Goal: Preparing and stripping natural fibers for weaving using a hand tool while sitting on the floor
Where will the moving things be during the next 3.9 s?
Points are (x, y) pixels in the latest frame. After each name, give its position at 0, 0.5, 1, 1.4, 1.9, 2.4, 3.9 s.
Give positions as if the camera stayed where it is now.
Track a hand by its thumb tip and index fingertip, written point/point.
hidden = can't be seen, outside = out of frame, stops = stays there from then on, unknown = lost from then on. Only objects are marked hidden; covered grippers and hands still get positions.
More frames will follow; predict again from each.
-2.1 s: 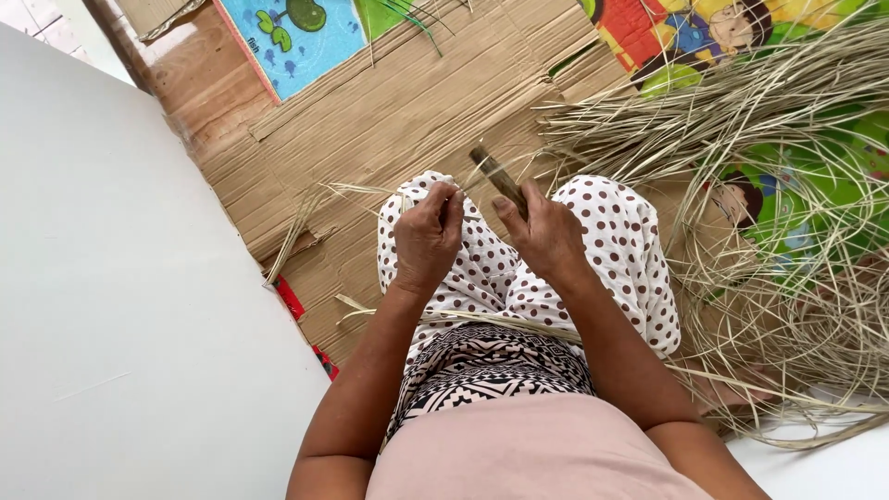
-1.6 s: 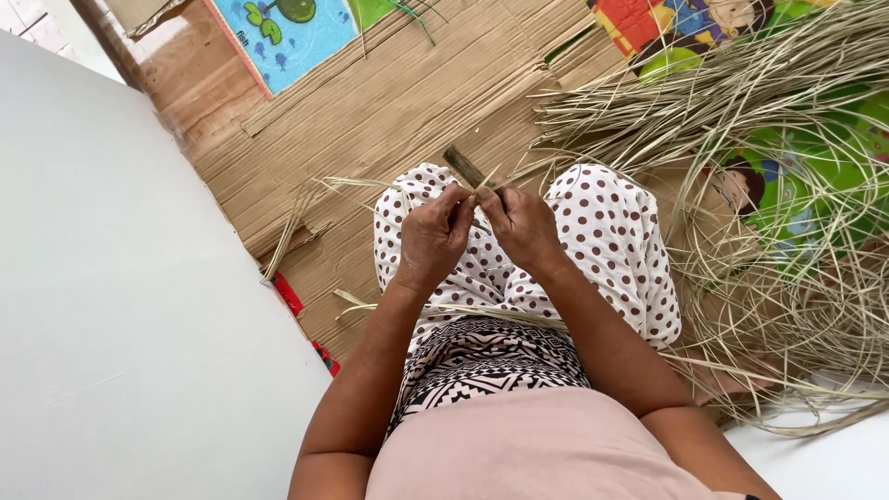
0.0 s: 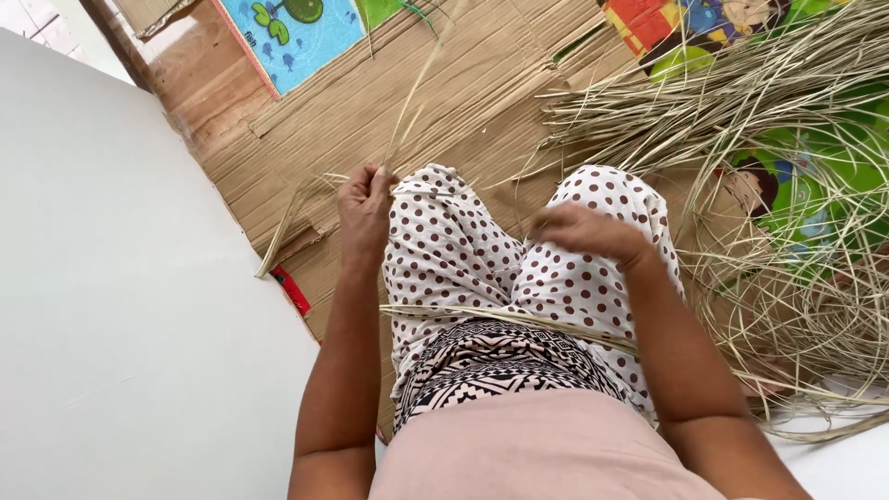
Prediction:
flat bamboo scraper: (545, 226) (500, 179) (568, 172) (567, 179) (529, 210) (496, 190) (479, 203)
small bunch of dried fiber strips: (378, 172) (434, 206) (377, 256) (462, 237) (452, 211) (463, 226) (461, 225)
left hand: (383, 171)/(393, 180) (442, 203)/(447, 217) (379, 249)/(383, 243) (495, 221)/(504, 224) (463, 202)/(465, 204) (471, 219)/(475, 218) (474, 226)/(471, 222)
right hand: (536, 220)/(529, 229) (477, 165)/(466, 174) (547, 160)/(530, 176) (543, 168)/(522, 181) (524, 215)/(530, 231) (496, 184)/(501, 209) (483, 203)/(482, 220)

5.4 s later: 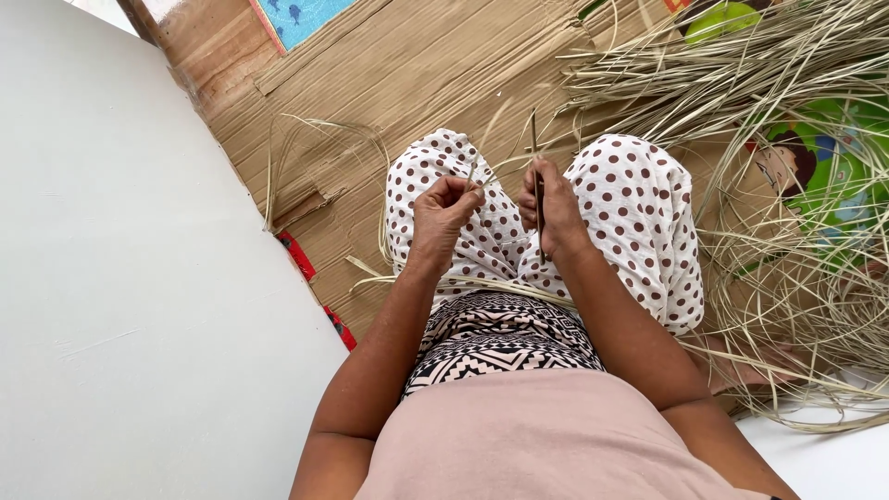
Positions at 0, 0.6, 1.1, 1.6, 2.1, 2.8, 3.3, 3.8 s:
flat bamboo scraper: (538, 187) (532, 198) (537, 195) (505, 206) (647, 156) (501, 202) (493, 253) (520, 191)
small bunch of dried fiber strips: (458, 192) (451, 186) (460, 193) (461, 191) (386, 182) (463, 180) (455, 183) (469, 193)
left hand: (482, 195)/(476, 191) (472, 184)/(474, 184) (483, 190)/(485, 192) (483, 187)/(485, 193) (403, 186)/(405, 191) (489, 174)/(491, 186) (480, 175)/(477, 186) (492, 195)/(494, 195)
right hand: (536, 161)/(533, 186) (530, 172)/(530, 200) (528, 169)/(525, 194) (501, 180)/(508, 212) (672, 119)/(655, 160) (499, 177)/(498, 214) (494, 195)/(478, 235) (515, 170)/(515, 199)

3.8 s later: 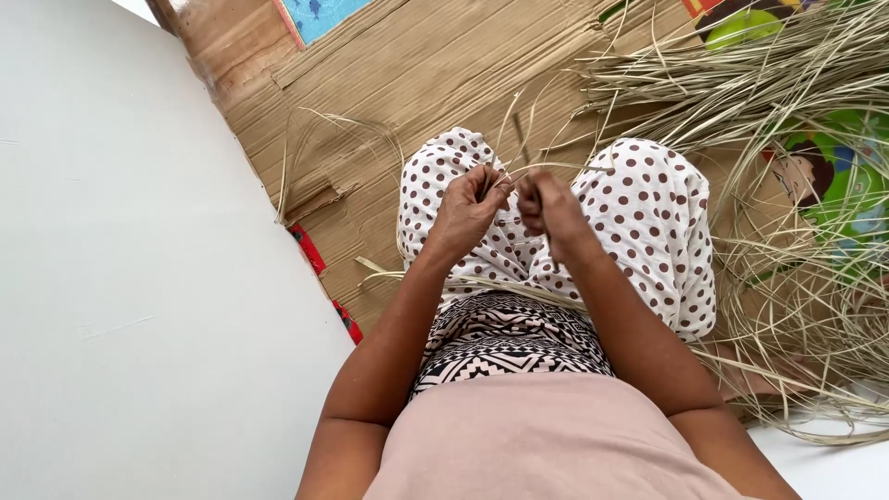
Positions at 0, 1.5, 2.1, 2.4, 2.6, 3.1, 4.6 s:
flat bamboo scraper: (535, 187) (570, 179) (566, 182) (658, 159) (724, 140) (563, 225) (526, 171)
small bunch of dried fiber strips: (483, 187) (485, 168) (476, 175) (458, 170) (442, 165) (471, 152) (491, 164)
left hand: (507, 190)/(509, 191) (506, 169)/(505, 171) (497, 180)/(497, 184) (471, 171)/(473, 175) (457, 168)/(454, 174) (472, 151)/(491, 150) (504, 168)/(509, 174)
right hand: (531, 166)/(530, 195) (555, 180)/(559, 195) (567, 149)/(563, 186) (684, 124)/(659, 161) (747, 105)/(716, 148) (569, 217)/(551, 214) (525, 158)/(537, 191)

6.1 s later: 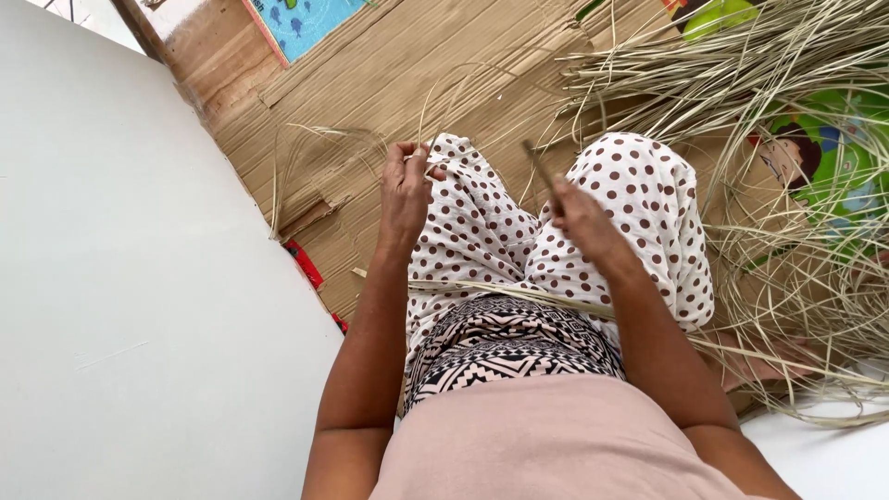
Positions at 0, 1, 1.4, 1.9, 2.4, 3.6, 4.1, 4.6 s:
flat bamboo scraper: (553, 192) (484, 166) (570, 158) (626, 97) (511, 174) (542, 170) (483, 182) (594, 174)
small bunch of dried fiber strips: (417, 156) (463, 169) (429, 192) (418, 192) (448, 198) (449, 193) (459, 201) (446, 227)
left hand: (419, 155)/(427, 154) (470, 171)/(475, 177) (434, 192)/(439, 194) (430, 195)/(431, 195) (450, 189)/(451, 186) (453, 191)/(462, 202) (462, 203)/(469, 215) (451, 231)/(457, 242)
right hand: (563, 178)/(553, 212) (480, 168)/(489, 199) (570, 125)/(570, 161) (633, 79)/(612, 126) (499, 182)/(509, 201) (537, 136)/(529, 176) (487, 175)/(494, 202) (597, 141)/(590, 177)

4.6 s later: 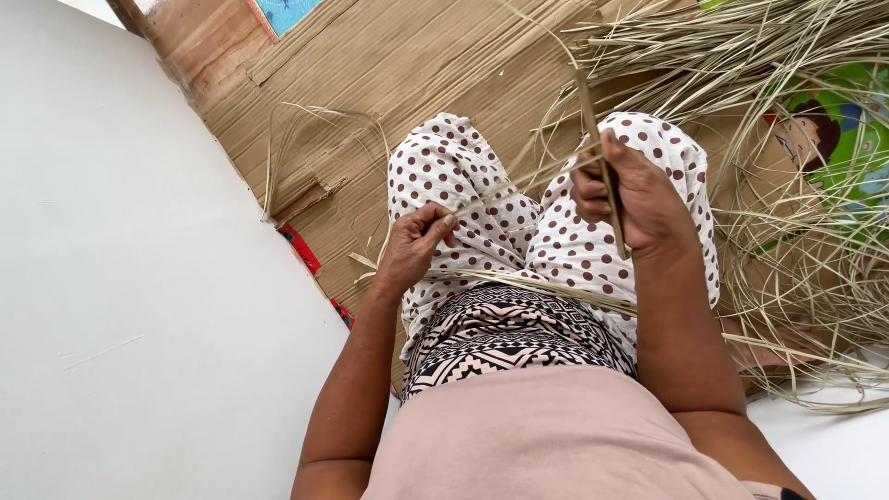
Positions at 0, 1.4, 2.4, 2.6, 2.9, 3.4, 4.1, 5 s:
flat bamboo scraper: (601, 164) (541, 191) (532, 178) (536, 171) (562, 136) (490, 179) (497, 176) (505, 191)
small bunch of dried fiber strips: (447, 217) (436, 215) (479, 179) (486, 181) (465, 172) (464, 182) (469, 186) (442, 161)
left hand: (453, 221)/(459, 232) (439, 220)/(443, 230) (475, 174)/(486, 175) (468, 173)/(482, 176) (460, 170)/(479, 174) (459, 178)/(483, 193) (469, 188)/(479, 205) (440, 164)/(455, 176)
right hand: (606, 129)/(597, 167) (543, 156)/(543, 192) (526, 179)/(512, 187) (524, 182)/(512, 190) (522, 185)/(515, 194) (489, 177)/(488, 196) (495, 163)/(506, 190) (515, 179)/(500, 195)

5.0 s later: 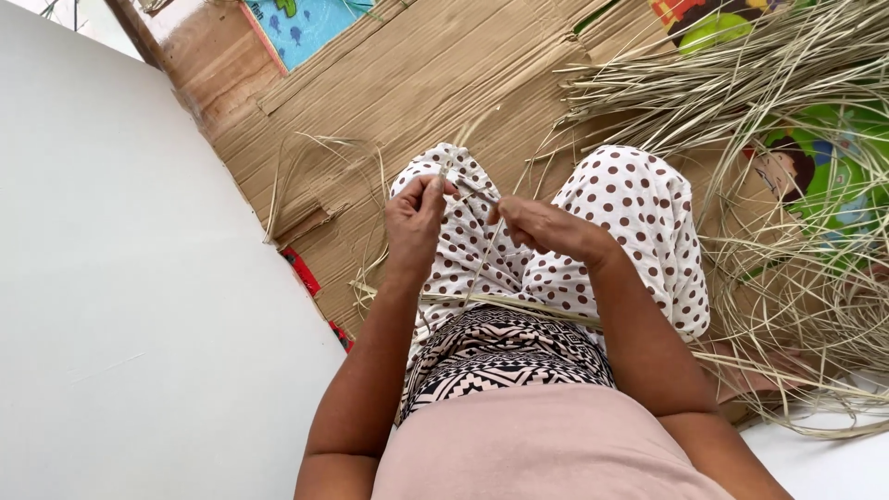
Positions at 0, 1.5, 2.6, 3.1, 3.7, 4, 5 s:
flat bamboo scraper: (500, 208) (539, 178) (514, 197) (482, 186) (515, 185) (539, 185) (464, 209)
small bunch of dried fiber strips: (439, 181) (420, 189) (396, 237) (467, 208) (459, 210) (440, 213) (438, 206)
left hand: (437, 183)/(452, 194) (424, 189)/(440, 199) (398, 237)/(406, 246) (473, 207)/(476, 207) (465, 213)/(473, 224) (446, 214)/(456, 224) (446, 209)/(453, 214)
right hand: (510, 197)/(496, 213) (538, 167)/(540, 166) (505, 167)/(512, 196) (477, 189)/(486, 212) (509, 166)/(520, 191) (532, 154)/(531, 182) (469, 207)/(446, 191)

